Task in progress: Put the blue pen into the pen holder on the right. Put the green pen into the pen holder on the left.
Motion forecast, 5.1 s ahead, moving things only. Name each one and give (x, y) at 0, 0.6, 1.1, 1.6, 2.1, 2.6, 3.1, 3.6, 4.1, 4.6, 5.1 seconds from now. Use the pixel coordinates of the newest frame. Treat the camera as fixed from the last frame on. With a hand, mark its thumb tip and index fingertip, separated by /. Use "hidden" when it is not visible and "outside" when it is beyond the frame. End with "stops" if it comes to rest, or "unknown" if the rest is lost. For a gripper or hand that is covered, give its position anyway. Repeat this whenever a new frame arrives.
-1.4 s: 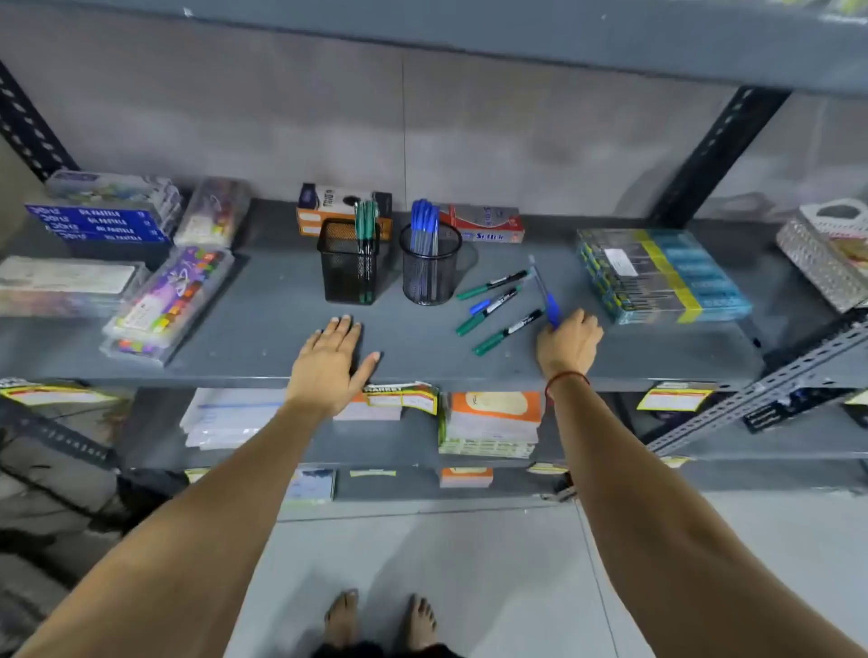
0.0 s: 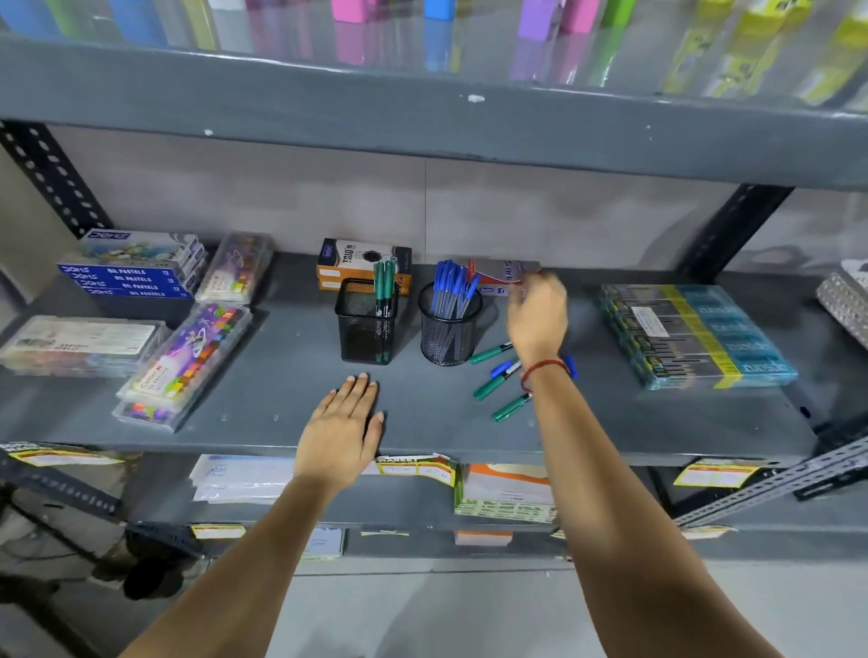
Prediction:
blue pen: (568, 364) (567, 339) (494, 242) (463, 289) hidden hidden hidden hidden hidden hidden hidden
blue pen: (507, 366) (507, 366) (507, 366) (507, 366) (507, 366) (516, 360) (512, 292) (468, 279) hidden hidden hidden
green pen: (499, 380) (499, 380) (499, 380) (499, 380) (499, 380) (499, 380) (499, 380) (499, 380) (495, 379) (446, 316) (398, 256)
right hand: (519, 285)/(523, 280) (584, 359)/(602, 352) (504, 221)/(513, 224) (481, 252)/(486, 251) (513, 327)/(503, 332) (514, 359)/(497, 361) (506, 295)/(505, 281) (467, 267)/(475, 260) (502, 364)/(491, 353) (449, 315)/(439, 293) (407, 236)/(411, 218)

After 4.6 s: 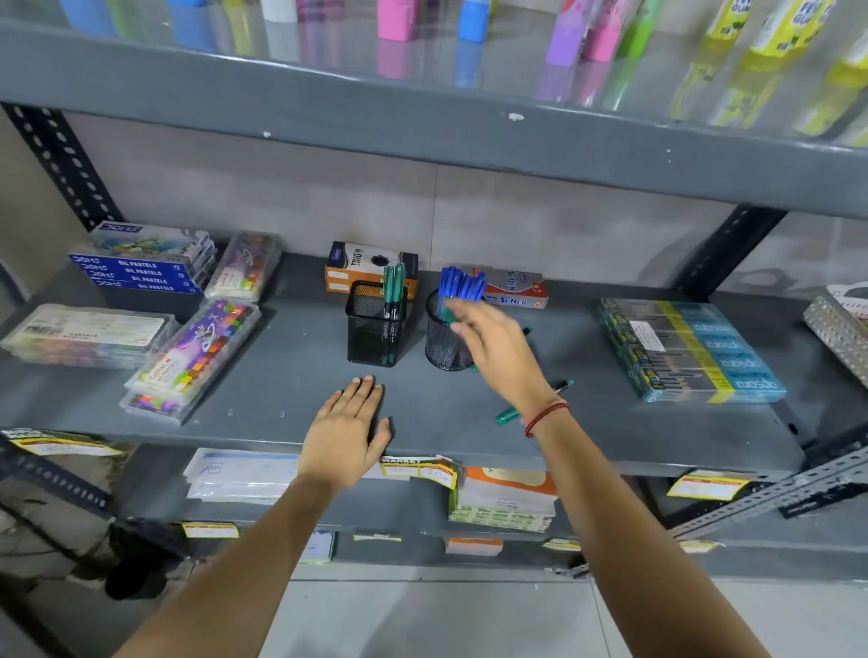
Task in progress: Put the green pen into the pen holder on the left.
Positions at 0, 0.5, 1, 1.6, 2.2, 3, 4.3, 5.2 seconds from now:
green pen: (458, 320) (414, 261) (401, 297) hidden hidden hidden hidden hidden
green pen: (534, 403) (534, 403) (534, 403) (532, 403) (436, 241) (403, 298) hidden hidden
green pen: (504, 350) (504, 350) (504, 350) (504, 350) (504, 350) (504, 350) (411, 235) hidden
left hand: (384, 418)/(373, 397) (380, 419)/(367, 399) (378, 417)/(366, 396) (380, 419)/(366, 396) (380, 418)/(367, 396) (378, 420)/(366, 399) (379, 419)/(367, 396) (385, 361)/(339, 336)
right hand: (459, 320)/(450, 298) (422, 242)/(427, 225) (410, 275)/(411, 266) (527, 409)/(502, 399) (449, 227)/(455, 197) (510, 321)/(503, 312) (428, 211)/(434, 189) (449, 299)/(485, 283)

